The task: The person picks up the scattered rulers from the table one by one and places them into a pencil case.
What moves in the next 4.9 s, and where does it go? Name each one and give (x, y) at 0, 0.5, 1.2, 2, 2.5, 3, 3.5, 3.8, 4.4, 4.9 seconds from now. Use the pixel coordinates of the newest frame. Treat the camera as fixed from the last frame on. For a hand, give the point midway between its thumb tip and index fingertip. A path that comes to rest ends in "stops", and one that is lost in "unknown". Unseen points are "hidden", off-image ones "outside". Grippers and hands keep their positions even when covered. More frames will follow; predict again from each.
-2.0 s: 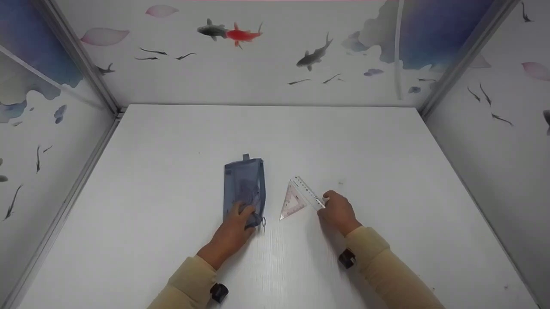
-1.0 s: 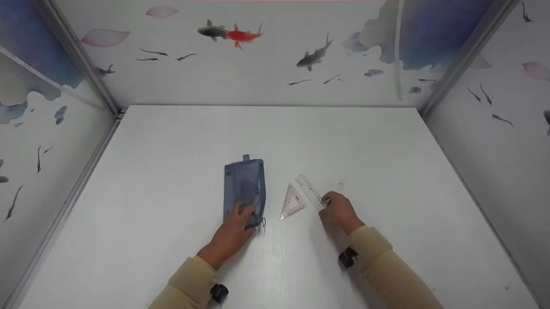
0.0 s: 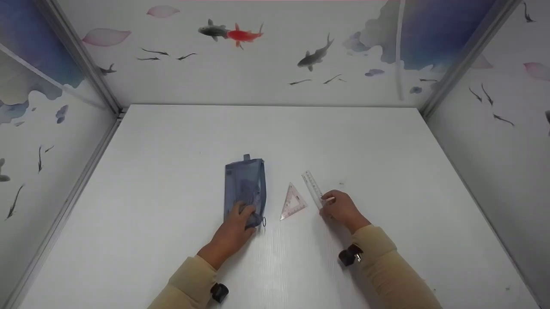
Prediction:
clear straight ruler: (314, 191) (316, 188) (316, 185) (307, 182) (298, 184) (287, 184) (280, 184) (276, 183) (271, 182) (269, 183)
right hand: (325, 205) (327, 203) (325, 199) (317, 197) (309, 199) (299, 198) (291, 198) (287, 197) (280, 194) (275, 193)

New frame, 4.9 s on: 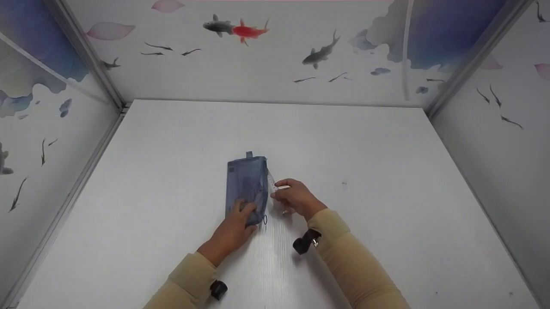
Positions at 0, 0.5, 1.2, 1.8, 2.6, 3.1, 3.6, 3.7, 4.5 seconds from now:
right hand: (277, 192) (275, 190) (269, 189) (265, 189) (263, 187) (268, 185) (276, 182) (279, 181) (287, 183)

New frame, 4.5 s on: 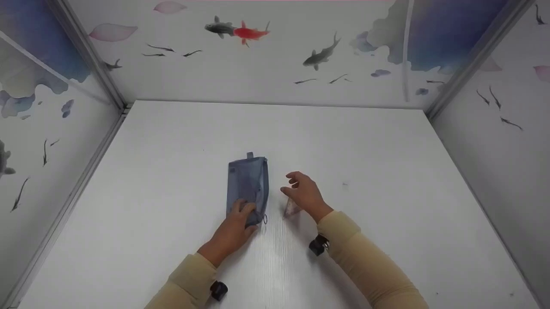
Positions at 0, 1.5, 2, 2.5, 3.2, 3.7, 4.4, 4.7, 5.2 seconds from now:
right hand: (288, 183) (299, 197) (300, 197) (300, 198) (298, 200) (298, 201) (298, 199) stops

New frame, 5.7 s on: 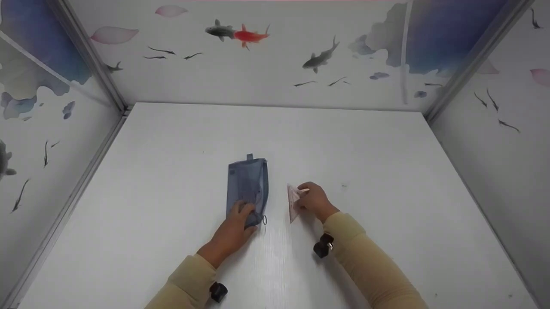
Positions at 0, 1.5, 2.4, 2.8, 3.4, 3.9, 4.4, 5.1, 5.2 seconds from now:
clear pinkish triangle ruler: (296, 201) (295, 197) (289, 190) (285, 188) (276, 187) (270, 186) (264, 186) hidden hidden
right hand: (301, 196) (303, 190) (297, 183) (293, 180) (285, 180) (277, 180) (271, 182) (265, 184) (265, 184)

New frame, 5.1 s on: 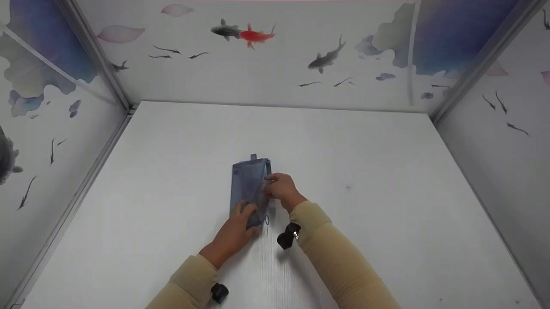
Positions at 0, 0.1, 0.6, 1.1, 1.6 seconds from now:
right hand: (268, 185) (268, 185) (268, 185) (275, 184) (281, 183)

